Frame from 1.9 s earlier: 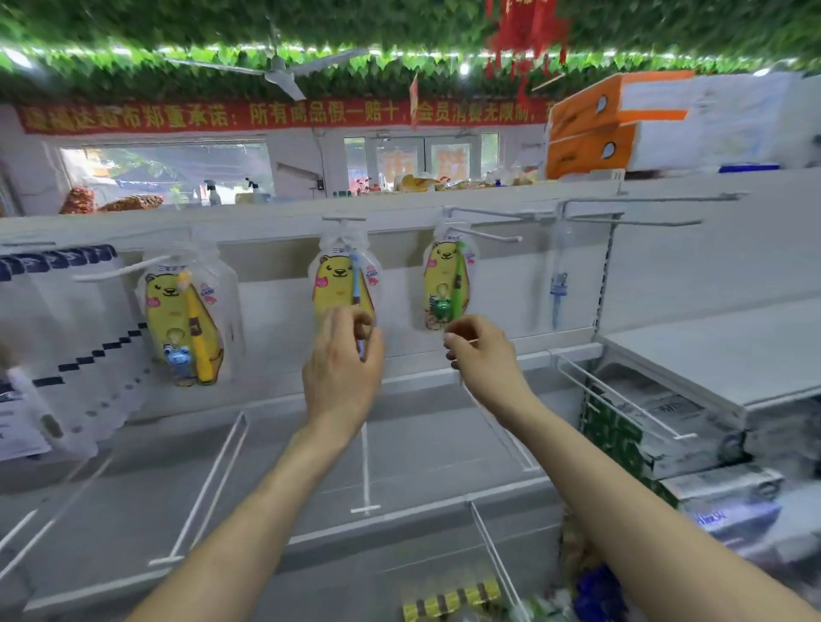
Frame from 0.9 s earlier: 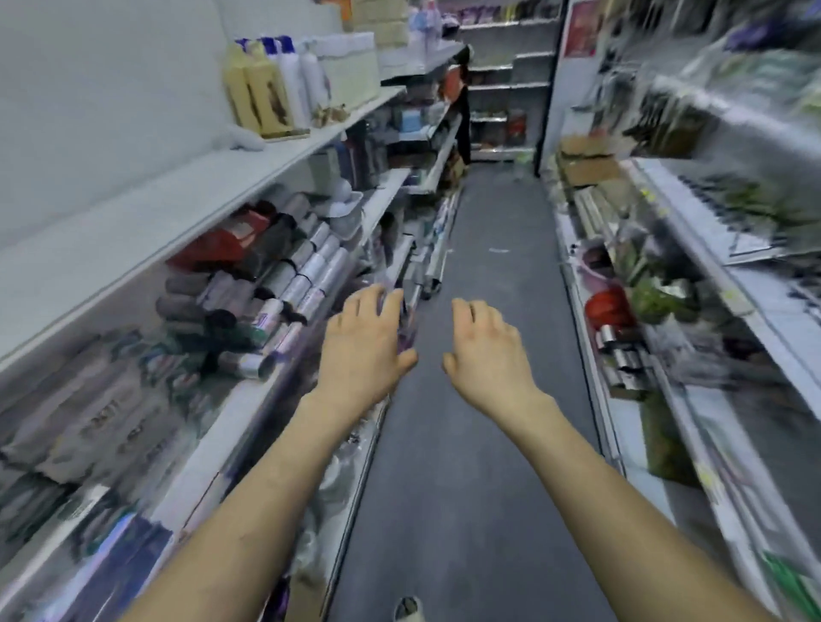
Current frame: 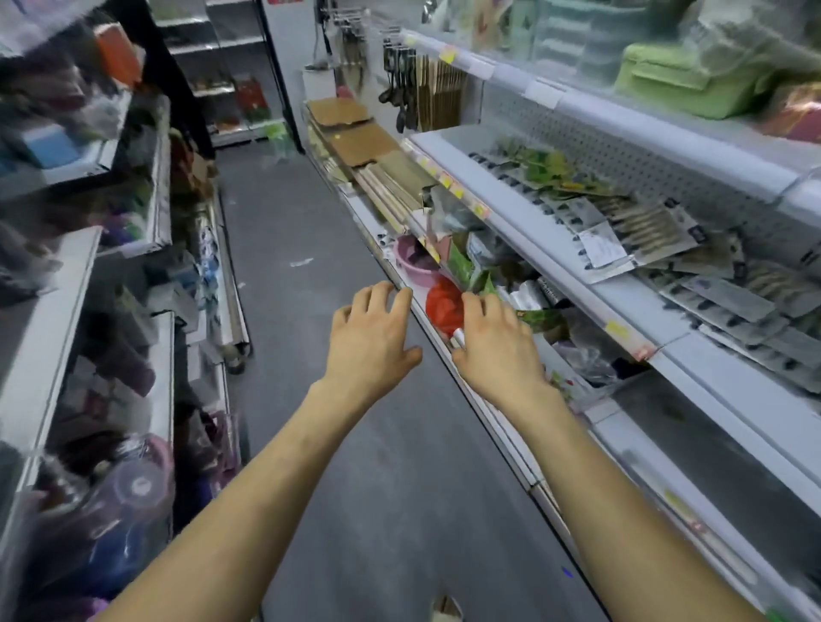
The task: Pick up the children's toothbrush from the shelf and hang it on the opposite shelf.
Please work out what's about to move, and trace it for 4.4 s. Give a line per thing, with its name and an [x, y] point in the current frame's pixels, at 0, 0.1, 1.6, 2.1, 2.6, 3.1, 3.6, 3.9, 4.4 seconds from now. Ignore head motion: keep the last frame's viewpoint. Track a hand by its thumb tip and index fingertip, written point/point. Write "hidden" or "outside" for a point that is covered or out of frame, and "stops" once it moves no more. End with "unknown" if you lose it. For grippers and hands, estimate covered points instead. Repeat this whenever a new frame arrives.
green children's toothbrush in yellow bear pack: [552, 169] [552, 169] [552, 169] [552, 169] [547, 169] [524, 173] [515, 177] stops
left hand: [419, 349]/[404, 292] [409, 314]/[394, 264] [464, 172]/[470, 156] [492, 169]/[500, 156] [518, 158]/[526, 144] [528, 161]/[538, 144] [536, 152]/[542, 149] [528, 156]/[541, 148] [511, 159]/[520, 153]
right hand: [455, 352]/[469, 300] [446, 317]/[459, 272] [487, 177]/[511, 171] [533, 174]/[555, 174] [538, 175]/[556, 172] [517, 178]/[541, 169] [510, 184]/[520, 171] [510, 184]/[520, 169] [505, 189]/[519, 178]

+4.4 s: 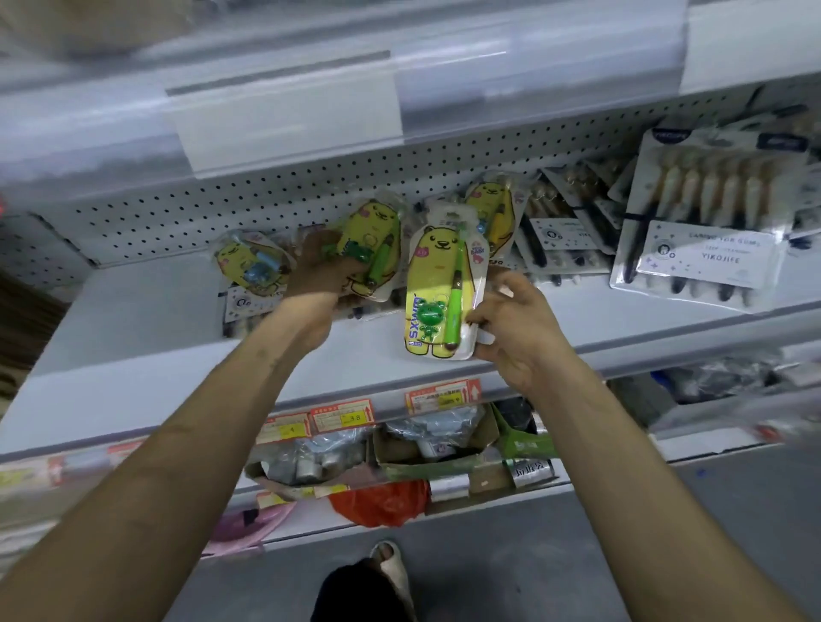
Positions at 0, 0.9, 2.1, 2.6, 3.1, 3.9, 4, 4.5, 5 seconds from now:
green children's toothbrush in yellow bear pack: [444, 285] outside hidden hidden hidden hidden hidden hidden hidden
green children's toothbrush in yellow bear pack: [371, 244] outside hidden hidden hidden hidden hidden hidden hidden
left hand: [362, 268]/[354, 247] outside unknown
right hand: [475, 326]/[471, 286] outside unknown

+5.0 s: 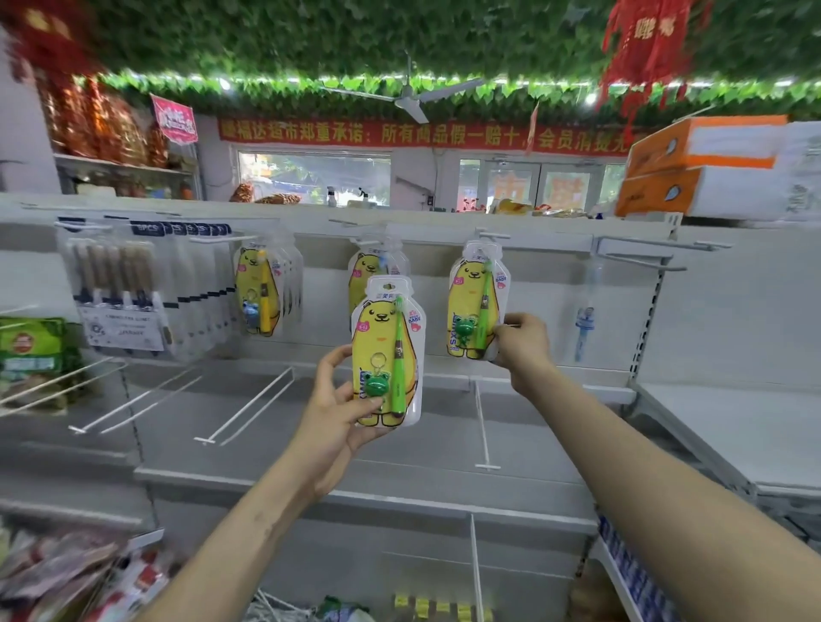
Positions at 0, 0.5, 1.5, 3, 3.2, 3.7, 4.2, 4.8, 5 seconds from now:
green children's toothbrush in yellow bear pack: [476, 303] [478, 281] hidden hidden hidden hidden hidden hidden hidden
green children's toothbrush in yellow bear pack: [387, 354] [435, 345] [481, 334] [475, 289] [477, 295] hidden hidden hidden hidden
left hand: [383, 406]/[362, 353] [428, 395]/[408, 342] [438, 329]/[445, 328] [477, 310]/[472, 306] [584, 360]/[573, 331] outside outside unknown
right hand: [500, 332]/[493, 321] [499, 346]/[481, 356] [525, 326]/[510, 324] [526, 326]/[529, 324] [611, 364]/[617, 343] outside outside unknown

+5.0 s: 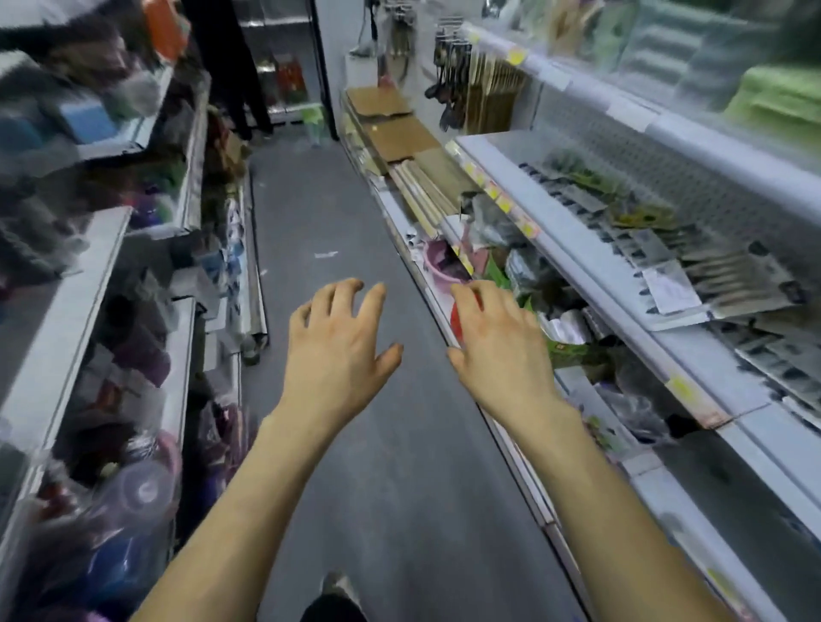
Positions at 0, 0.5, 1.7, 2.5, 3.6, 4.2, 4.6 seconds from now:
blue children's toothbrush in yellow bear pack: hidden [556, 158] [556, 158] [560, 157] [548, 150] [557, 176] [580, 220]
green children's toothbrush in yellow bear pack: [590, 180] [590, 180] [590, 180] [587, 169] [604, 176] [579, 197] [584, 250]
left hand: [398, 347]/[375, 287] [409, 198]/[409, 163] [527, 166]/[530, 154] [556, 147]/[558, 149] [539, 148]/[545, 141] [548, 173]/[559, 161] [573, 211]/[581, 212]
right hand: [459, 356]/[462, 298] [451, 211]/[464, 175] [552, 183]/[570, 187] [583, 170]/[581, 181] [597, 178]/[611, 179] [573, 206]/[596, 196] [574, 258]/[600, 264]

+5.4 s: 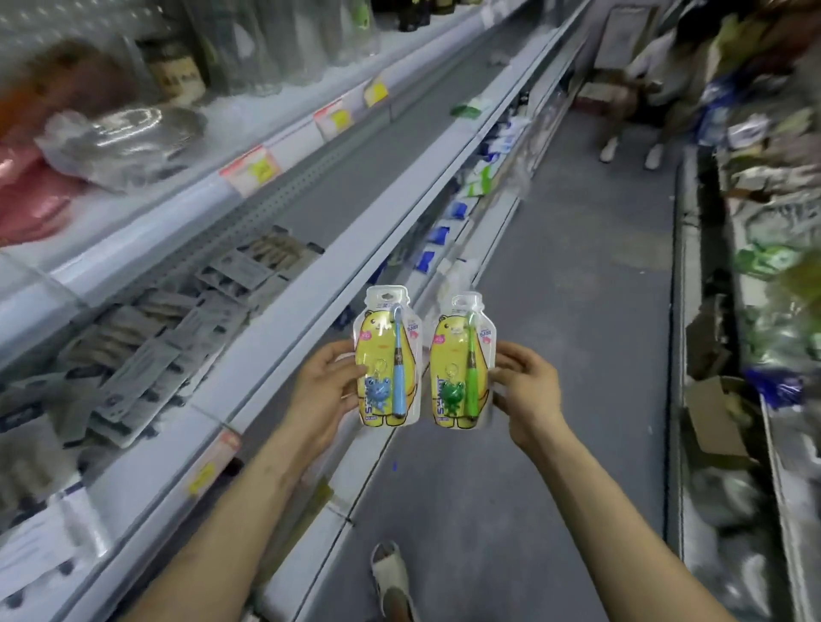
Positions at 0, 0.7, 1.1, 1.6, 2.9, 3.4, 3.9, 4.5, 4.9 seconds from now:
blue children's toothbrush in yellow bear pack: [386, 359] [614, 112] [690, 46] outside outside outside outside outside outside
green children's toothbrush in yellow bear pack: [459, 363] [682, 121] [741, 49] outside outside outside outside outside outside
left hand: [365, 371]/[366, 354] [594, 118]/[600, 107] [670, 51]/[675, 43] outside outside outside outside outside outside
right hand: [491, 379]/[486, 350] [698, 142]/[708, 118] [755, 66]/[767, 40] outside outside outside outside outside outside

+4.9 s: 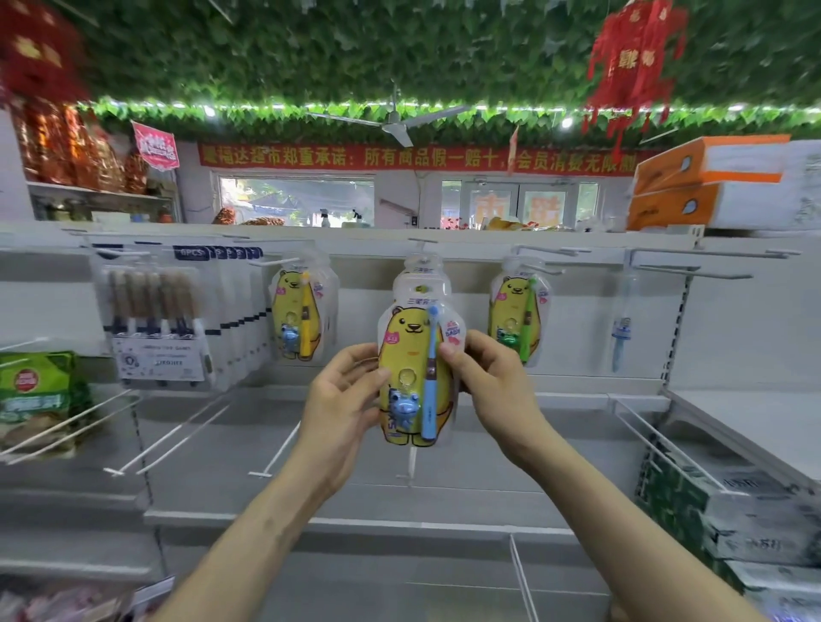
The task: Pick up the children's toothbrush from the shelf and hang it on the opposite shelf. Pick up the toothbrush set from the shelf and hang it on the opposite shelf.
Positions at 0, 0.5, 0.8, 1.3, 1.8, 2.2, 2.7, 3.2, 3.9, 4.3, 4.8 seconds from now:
blue children's toothbrush in yellow bear pack: [418, 364] [415, 338] [419, 336] [415, 319] [414, 311] [414, 311] hidden hidden hidden hidden hidden
left hand: [387, 371]/[385, 353] [378, 323]/[383, 319] [381, 320]/[384, 317] [386, 309]/[390, 311] [400, 350]/[395, 332] [576, 494]/[576, 443] outside outside unknown
right hand: [447, 343]/[435, 345] [444, 304]/[431, 311] [449, 302]/[438, 315] [435, 298]/[433, 313] [464, 356]/[470, 351] [635, 542]/[650, 515] outside unknown

